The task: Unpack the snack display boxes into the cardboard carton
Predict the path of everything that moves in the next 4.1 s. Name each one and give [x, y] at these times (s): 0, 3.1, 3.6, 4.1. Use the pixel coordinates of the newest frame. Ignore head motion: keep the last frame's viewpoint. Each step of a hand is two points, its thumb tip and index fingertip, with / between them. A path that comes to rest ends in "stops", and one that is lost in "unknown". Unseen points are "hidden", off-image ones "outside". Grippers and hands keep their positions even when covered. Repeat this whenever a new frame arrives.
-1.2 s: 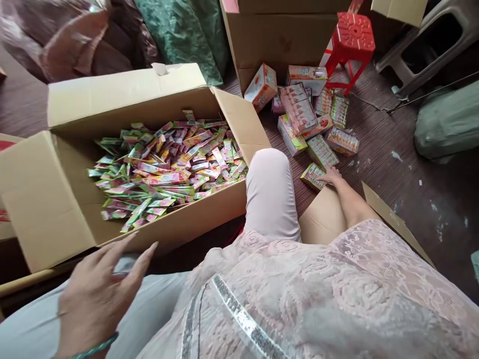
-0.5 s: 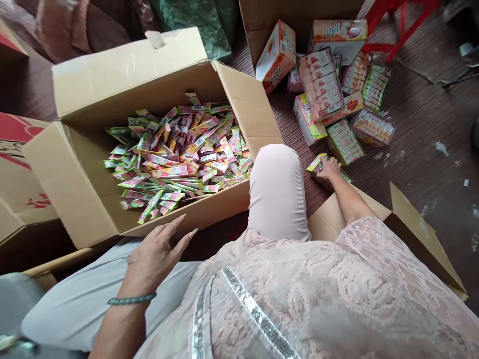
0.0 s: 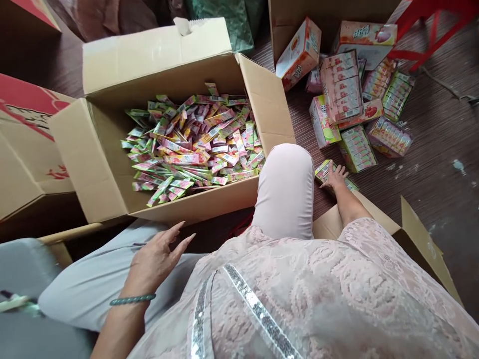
green and pink snack display box: [330, 175] [169, 143] [144, 133] [127, 146]
right hand: [320, 187]/[333, 162] [193, 100]/[206, 102] [176, 109]/[188, 116] [156, 104]/[184, 117]

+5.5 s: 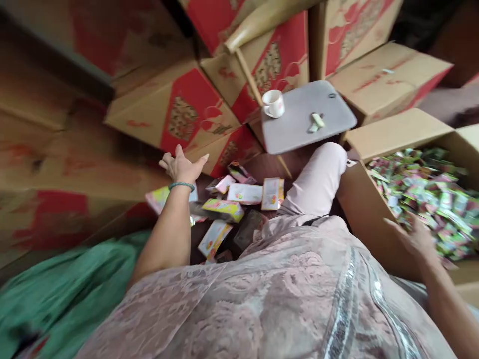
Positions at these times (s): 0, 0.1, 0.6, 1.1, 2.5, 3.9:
open cardboard carton of snack packets: [415, 194] [427, 202] [415, 187] [417, 182] [437, 198] [437, 198]
pink strawberry snack display box: outside outside outside outside outside [469, 197]
left hand: [209, 155]/[174, 146] [248, 146]/[228, 130] [369, 209]/[381, 204] [383, 198]/[381, 198] outside outside
right hand: [384, 219]/[393, 212] [374, 230]/[390, 220] [394, 242]/[397, 243] [403, 243]/[407, 246] unknown

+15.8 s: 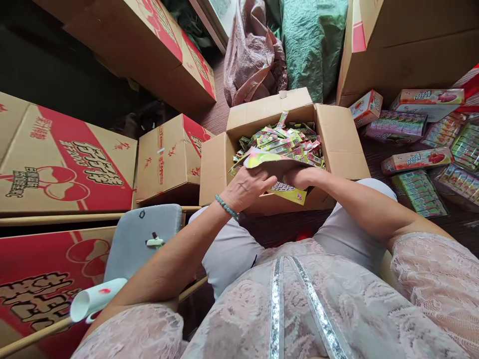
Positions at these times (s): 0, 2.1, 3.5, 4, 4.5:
orange and white snack display box: [365, 108] [365, 108] [316, 122] [288, 182] [288, 179]
left hand: [267, 182]/[270, 188] [275, 198]/[278, 173] [282, 167]/[269, 149] [297, 185]/[277, 160] unknown
right hand: [279, 178]/[281, 175] [329, 101]/[332, 105] [335, 65]/[339, 73] [277, 140]/[288, 140] [288, 177]/[287, 175]

